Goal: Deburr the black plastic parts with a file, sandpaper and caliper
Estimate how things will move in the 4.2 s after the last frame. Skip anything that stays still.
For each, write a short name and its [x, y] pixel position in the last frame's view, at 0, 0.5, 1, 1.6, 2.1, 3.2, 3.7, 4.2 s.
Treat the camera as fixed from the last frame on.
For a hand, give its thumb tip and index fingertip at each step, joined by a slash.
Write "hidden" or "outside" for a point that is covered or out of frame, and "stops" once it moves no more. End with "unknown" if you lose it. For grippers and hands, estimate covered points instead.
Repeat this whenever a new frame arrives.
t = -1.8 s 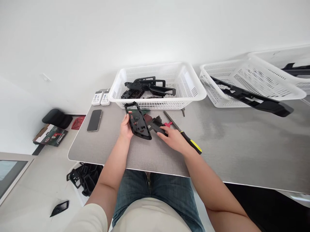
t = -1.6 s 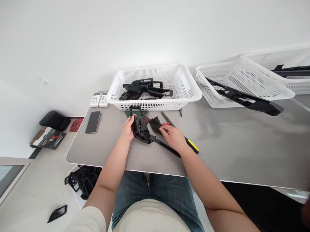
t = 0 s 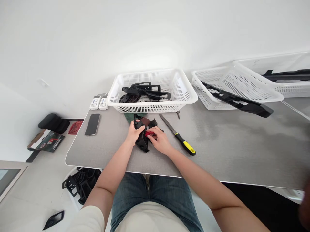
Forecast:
black plastic bezel part: [141, 135] [143, 129] [133, 140] [76, 189] [66, 196] hidden hidden hidden
small red tool: [150, 133] [161, 127] stops
left hand: [146, 126]/[140, 122] [151, 129]/[143, 122] [145, 152]/[143, 139] [80, 195]/[82, 193] [69, 198]/[67, 199] [142, 98]/[143, 95] [148, 99]/[146, 98] [146, 95]/[143, 96]
right hand: [148, 135]/[145, 133] [158, 129]/[156, 127] [138, 141]/[135, 139] [79, 201]/[80, 185] [72, 192]/[76, 188] [152, 96]/[153, 94] unknown

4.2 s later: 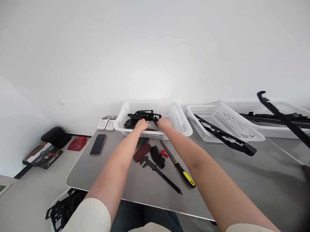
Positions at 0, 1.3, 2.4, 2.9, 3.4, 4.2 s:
black plastic bezel part: [152, 122] [135, 149] [143, 158] stops
black caliper: [160, 173] [158, 166] [154, 158] stops
left hand: [149, 122]/[147, 122] [128, 141]/[138, 140] [140, 147]/[148, 147] stops

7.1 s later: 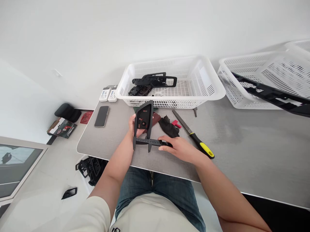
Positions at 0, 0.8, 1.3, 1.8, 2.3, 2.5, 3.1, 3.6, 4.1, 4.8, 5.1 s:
black plastic bezel part: [143, 121] [145, 122] [145, 122] [146, 122] [146, 125] [145, 125] [146, 127] [146, 126] [134, 119] stops
black caliper: [155, 142] [154, 142] [154, 142] [154, 142] [165, 126] [167, 125] [167, 126] [169, 126] [165, 126] stops
left hand: [136, 113]/[147, 112] [137, 114]/[148, 114] [137, 114]/[147, 113] [138, 113]/[148, 113] [140, 113]/[149, 114] [141, 113]/[151, 115] [143, 113]/[152, 115] [143, 113]/[152, 116] [121, 116]/[125, 110] stops
right hand: [159, 146]/[158, 141] [159, 145]/[163, 145] [159, 145]/[158, 142] [159, 146]/[154, 141] [166, 131]/[166, 125] [166, 130]/[168, 124] [166, 131]/[167, 124] [168, 130]/[169, 123] [165, 132]/[166, 122] stops

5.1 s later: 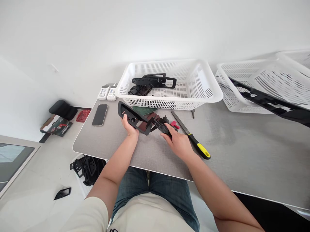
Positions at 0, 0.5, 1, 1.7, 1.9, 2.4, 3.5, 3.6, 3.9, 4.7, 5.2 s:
black plastic bezel part: [135, 118] [135, 118] [145, 117] [150, 123] [145, 121] [145, 122] [151, 124] [152, 125] [138, 117] stops
black caliper: [162, 127] [164, 126] [158, 129] [168, 125] [168, 124] [166, 126] [169, 125] [171, 124] [166, 126] [164, 128] [164, 128]
left hand: [123, 114]/[125, 109] [124, 113]/[125, 109] [143, 115]/[143, 108] [150, 118]/[159, 118] [143, 113]/[152, 112] [144, 113]/[153, 116] [149, 119]/[152, 114] [151, 120]/[152, 114] [133, 114]/[135, 109] [132, 112]/[134, 107] [132, 112]/[134, 107]
right hand: [162, 133]/[164, 124] [164, 130]/[165, 123] [158, 136]/[156, 126] [166, 129]/[167, 120] [167, 129]/[169, 119] [165, 130]/[168, 123] [169, 129]/[170, 123] [170, 129]/[170, 123] [166, 131]/[167, 123] [162, 133]/[164, 126] [162, 132]/[164, 126]

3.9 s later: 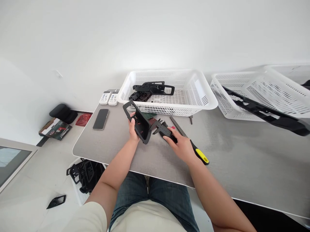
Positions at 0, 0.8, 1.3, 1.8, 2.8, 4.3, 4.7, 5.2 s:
black plastic bezel part: [138, 122] [138, 122] [138, 122] [137, 117] [160, 138] [150, 146] stops
black caliper: [165, 131] [164, 134] [163, 133] [157, 140] [168, 148] stops
file with yellow and black handle: [189, 140] [189, 140] [189, 140] [189, 140] [189, 140] [176, 143] [176, 143] [179, 143]
left hand: [133, 119]/[136, 114] [133, 117]/[134, 112] [132, 116]/[135, 112] [136, 117]/[138, 110] [147, 119]/[151, 119] [150, 120]/[153, 126] stops
right hand: [165, 136]/[166, 128] [162, 137]/[164, 131] [162, 137]/[163, 131] [159, 141]/[158, 135] [168, 140]/[168, 134] [168, 137]/[162, 133] stops

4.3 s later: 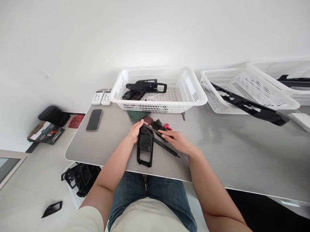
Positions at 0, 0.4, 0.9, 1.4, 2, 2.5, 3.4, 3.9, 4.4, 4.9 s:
file with yellow and black handle: [170, 140] [170, 140] [173, 140] [175, 139] [176, 135] [176, 135] [171, 139] [171, 138] [171, 140] [170, 141]
left hand: [145, 118]/[147, 124] [145, 118]/[147, 124] [144, 117]/[146, 124] [143, 118]/[145, 124] [147, 126]/[144, 125] [144, 119]/[146, 123] [140, 116]/[151, 125] stops
right hand: [162, 135]/[157, 131] [163, 136]/[157, 132] [163, 135]/[158, 132] [165, 135]/[159, 130] [167, 131]/[162, 126] [166, 131]/[161, 126] [161, 135]/[156, 130] [161, 134]/[156, 129] [161, 134]/[156, 130] [160, 135]/[155, 132]

